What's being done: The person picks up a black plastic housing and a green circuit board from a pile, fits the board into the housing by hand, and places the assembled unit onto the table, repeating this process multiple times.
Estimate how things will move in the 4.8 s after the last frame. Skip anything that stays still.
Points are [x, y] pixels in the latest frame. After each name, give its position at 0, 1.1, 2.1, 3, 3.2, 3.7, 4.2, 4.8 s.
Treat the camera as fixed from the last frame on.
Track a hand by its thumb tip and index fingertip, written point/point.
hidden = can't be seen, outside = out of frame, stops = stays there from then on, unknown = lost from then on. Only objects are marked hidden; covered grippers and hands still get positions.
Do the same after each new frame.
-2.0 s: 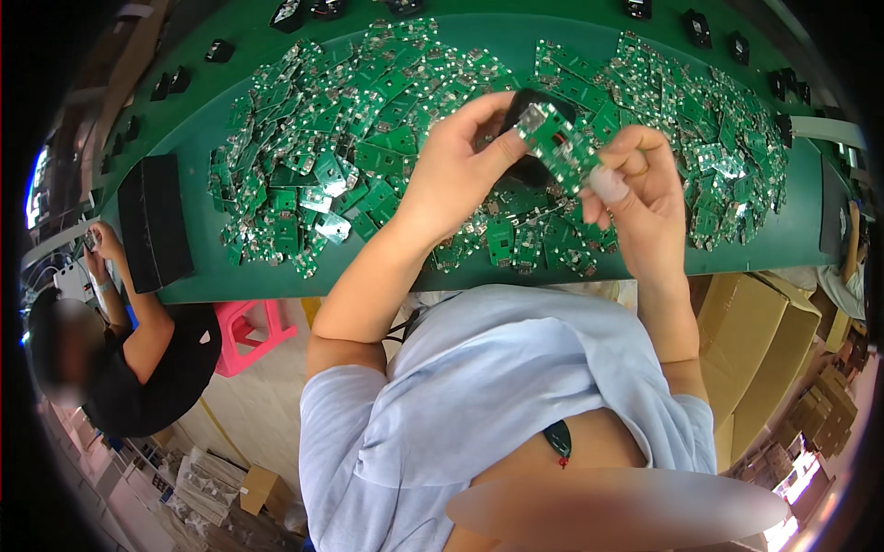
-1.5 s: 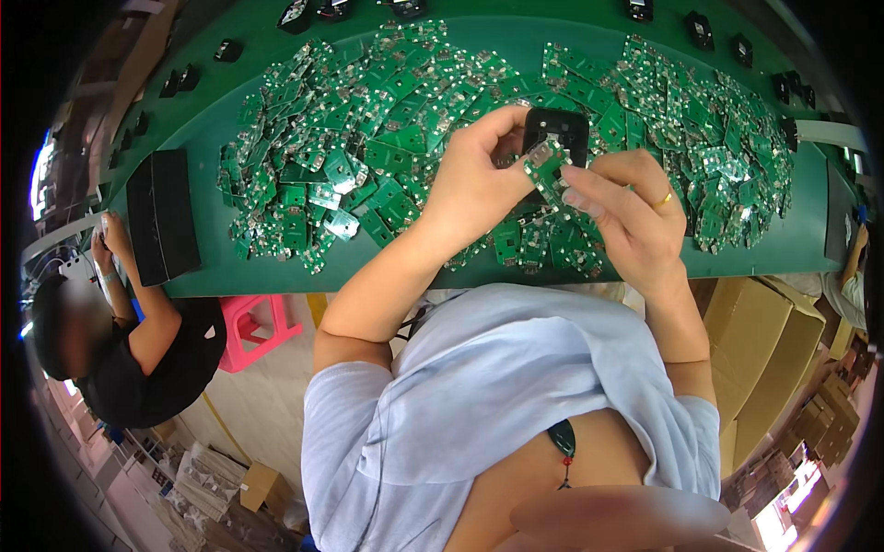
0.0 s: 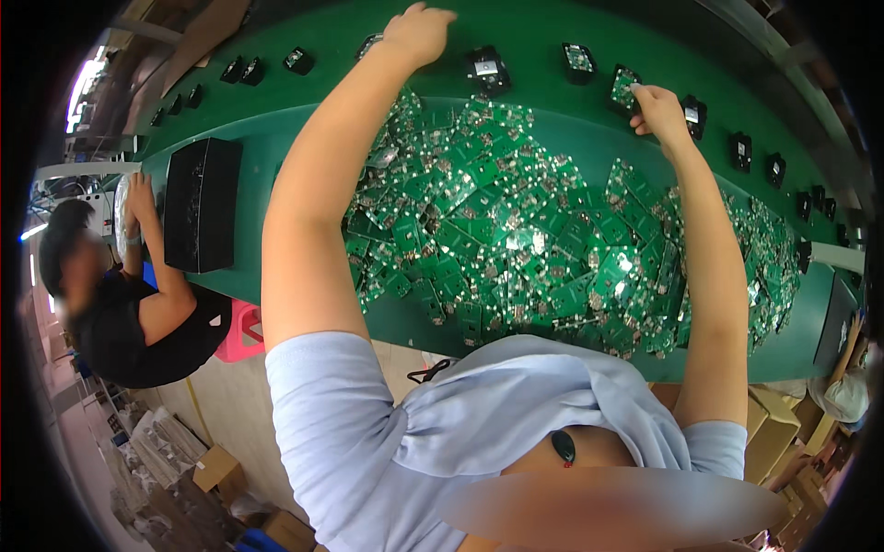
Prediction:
black plastic housing: [624, 92] [558, 59] [577, 75] stops
green circuit board: [624, 87] [557, 53] [579, 69] stops
black plastic housing: [486, 70] [430, 99] [435, 176] [554, 228] [568, 239] [612, 232] [613, 260] [607, 279]
green circuit board: hidden hidden hidden hidden hidden hidden [658, 295] [668, 273]
black plastic housing: [742, 152] [742, 152] [727, 107] [719, 137] stops
left hand: [442, 17]/[454, 4] [419, 81]/[424, 63] [435, 170]/[439, 132] [569, 221]/[583, 197] [581, 235]/[593, 211] [627, 242]/[631, 225] [628, 266]/[638, 253] [620, 280]/[628, 261]
right hand: [631, 79]/[628, 97] [579, 41]/[581, 47] [732, 106]/[741, 98] [704, 195]/[711, 178] [708, 206]/[719, 199] [733, 267]/[740, 260] [689, 312]/[699, 295] [696, 285]/[698, 272]

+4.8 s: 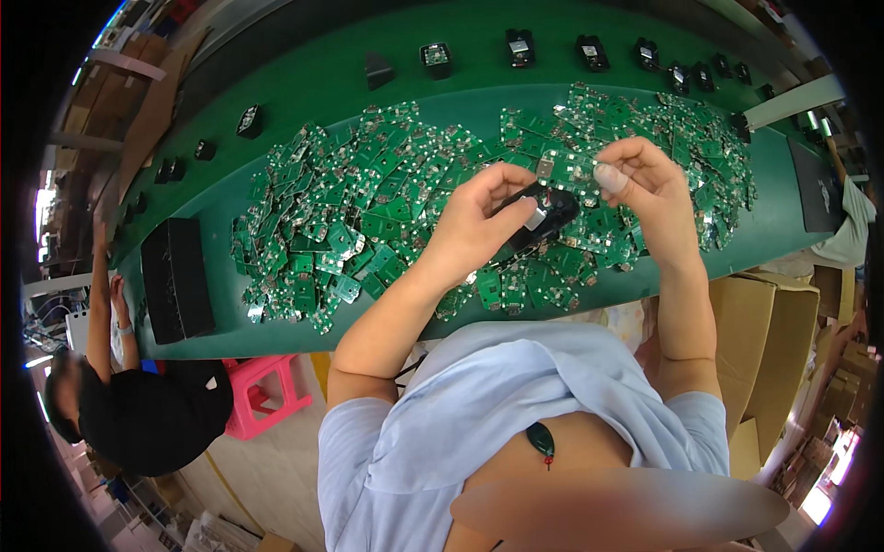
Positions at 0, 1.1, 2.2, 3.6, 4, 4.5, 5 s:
black plastic housing: [539, 217] [524, 222] [534, 193] [528, 191] [531, 199] [530, 198] [536, 209]
green circuit board: [572, 171] [553, 209] [560, 193] [543, 181] [547, 189] [559, 183] [536, 227]
left hand: [533, 200]/[535, 183] [547, 204]/[543, 192] [552, 204]/[556, 185] [537, 192]/[535, 160] [537, 197]/[539, 167] [535, 197]/[527, 156] [545, 217]/[544, 190]
right hand: [603, 168]/[602, 158] [583, 223]/[577, 204] [570, 203]/[573, 201] [571, 212]/[563, 191] [565, 214]/[566, 197] [591, 190]/[596, 164] [567, 252]/[558, 235]

